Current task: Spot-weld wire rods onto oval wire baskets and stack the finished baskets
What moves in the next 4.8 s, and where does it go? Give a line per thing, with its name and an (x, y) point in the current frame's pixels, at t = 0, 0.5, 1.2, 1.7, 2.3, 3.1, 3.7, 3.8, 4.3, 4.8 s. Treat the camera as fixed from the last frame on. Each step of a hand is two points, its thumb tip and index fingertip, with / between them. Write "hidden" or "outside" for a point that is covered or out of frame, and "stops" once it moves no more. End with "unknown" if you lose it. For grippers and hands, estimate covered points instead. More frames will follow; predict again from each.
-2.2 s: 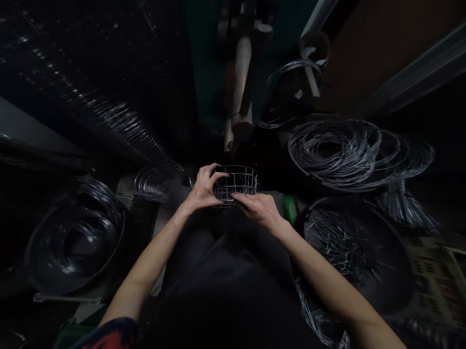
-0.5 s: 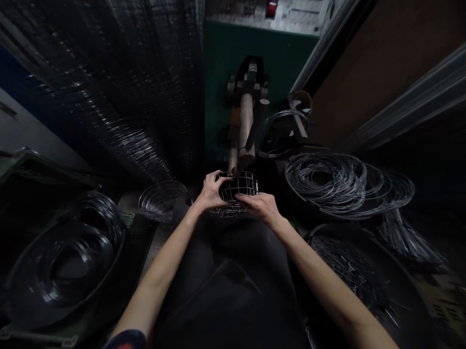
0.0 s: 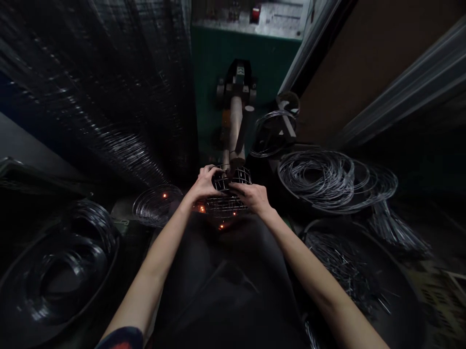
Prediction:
oval wire grid basket form: (227, 192) (226, 184) (222, 186) (225, 202) (225, 198) (225, 197) (223, 189) (223, 187) (220, 180) (222, 184)
left hand: (224, 195)/(223, 172) (224, 184)/(220, 161) (211, 195)/(196, 165) (225, 215)/(225, 191) (227, 211)/(227, 186) (225, 204)/(224, 180) (224, 189)/(221, 165) (224, 188)/(221, 163) (215, 165)/(209, 144) (213, 156)/(214, 155)
right hand: (232, 190)/(229, 185) (238, 174)/(239, 174) (262, 236)/(259, 232) (230, 210)/(229, 204) (237, 210)/(230, 205) (235, 200)/(228, 195) (236, 186)/(234, 184) (237, 184)/(236, 183) (245, 158)/(240, 157) (239, 152)/(234, 153)

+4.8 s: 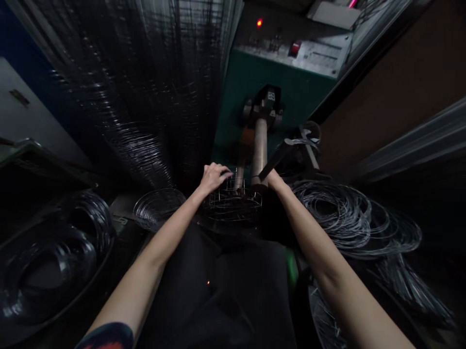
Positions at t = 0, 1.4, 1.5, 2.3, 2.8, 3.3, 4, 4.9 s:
oval wire grid basket form: (233, 202) (238, 258) (239, 263) (239, 251) (232, 258) (232, 258) (233, 258) hidden
oval wire ring: hidden hidden hidden (302, 157) (313, 227) (232, 256) (232, 257) hidden
left hand: (230, 171)/(231, 170) (173, 221)/(170, 217) (171, 220)/(170, 216) (205, 234)/(206, 225) (202, 223)/(206, 215) (206, 226)/(208, 220) (205, 232)/(205, 219) unknown

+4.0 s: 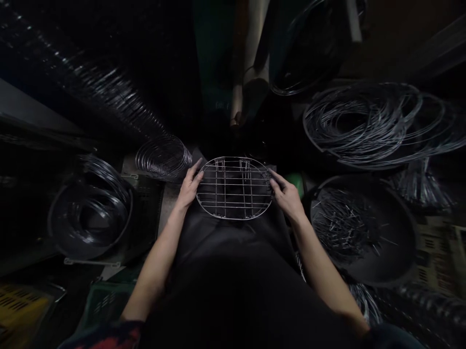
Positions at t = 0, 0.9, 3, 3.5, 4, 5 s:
oval wire ring: hidden hidden (80, 228) (76, 232) outside (236, 185)
right hand: (270, 178)/(268, 169) (293, 162)/(287, 158) (273, 172)/(270, 170) unknown

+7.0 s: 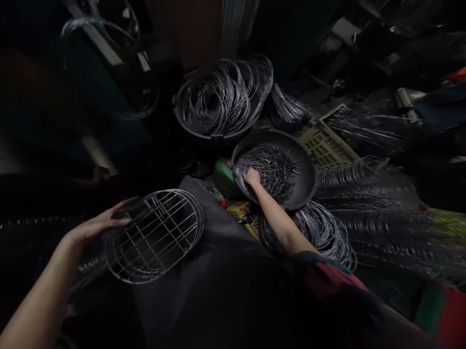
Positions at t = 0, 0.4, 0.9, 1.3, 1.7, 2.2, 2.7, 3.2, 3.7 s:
oval wire grid basket form: (156, 235) (157, 228) (160, 219) (163, 214) (153, 218) (132, 206) (124, 202) (120, 202) (114, 196)
short wire rods: hidden (252, 165) (251, 170) (196, 215) (151, 229) (127, 215) (115, 208) (109, 201) hidden
right hand: (243, 174)/(246, 173) (251, 166)/(252, 164) (244, 170)/(247, 170) (195, 227)/(196, 218) (155, 237)/(146, 227) (135, 223)/(126, 220) (126, 216)/(115, 213) (119, 209)/(110, 204) (117, 191)/(120, 189)

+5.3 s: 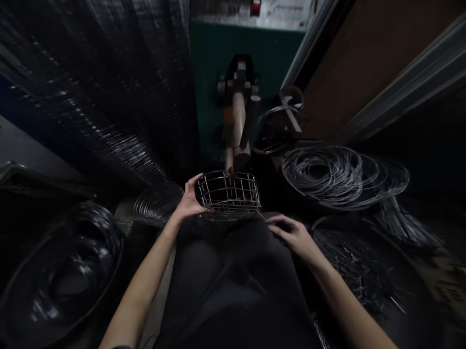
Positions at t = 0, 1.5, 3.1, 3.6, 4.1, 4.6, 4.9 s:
oval wire grid basket form: (228, 195) (235, 196) (231, 178) (235, 192) (239, 209) (238, 205) (237, 205)
short wire rods: hidden hidden hidden (326, 250) (329, 254) (253, 220) (239, 207)
left hand: (214, 212)/(202, 176) (228, 209)/(227, 181) (223, 192)/(208, 164) unknown
right hand: (269, 229)/(267, 224) (238, 202)/(232, 195) (330, 248)/(330, 246) (327, 254)/(328, 248) (327, 245)/(329, 244) (256, 223)/(254, 223) (240, 218)/(236, 208)

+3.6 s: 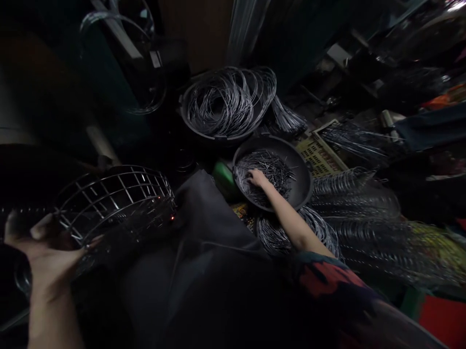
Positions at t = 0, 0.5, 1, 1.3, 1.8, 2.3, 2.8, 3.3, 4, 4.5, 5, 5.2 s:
oval wire grid basket form: (125, 190) (139, 209) (131, 208) (133, 206) (124, 204) (119, 202) (120, 202) (111, 196) (111, 177) (114, 212) (118, 206) (115, 203)
short wire rods: (248, 175) (244, 183) (154, 213) (137, 207) (127, 203) (120, 199) (117, 194) hidden hidden hidden hidden hidden
right hand: (249, 178)/(249, 173) (241, 177)/(242, 175) (157, 215)/(160, 213) (146, 217)/(135, 210) (137, 209)/(127, 207) (131, 206)/(123, 203) (129, 201)/(117, 198) (122, 181)/(124, 180) (190, 192)/(194, 198) (138, 225)/(143, 218) (137, 209)/(126, 205) (134, 205)/(123, 201)

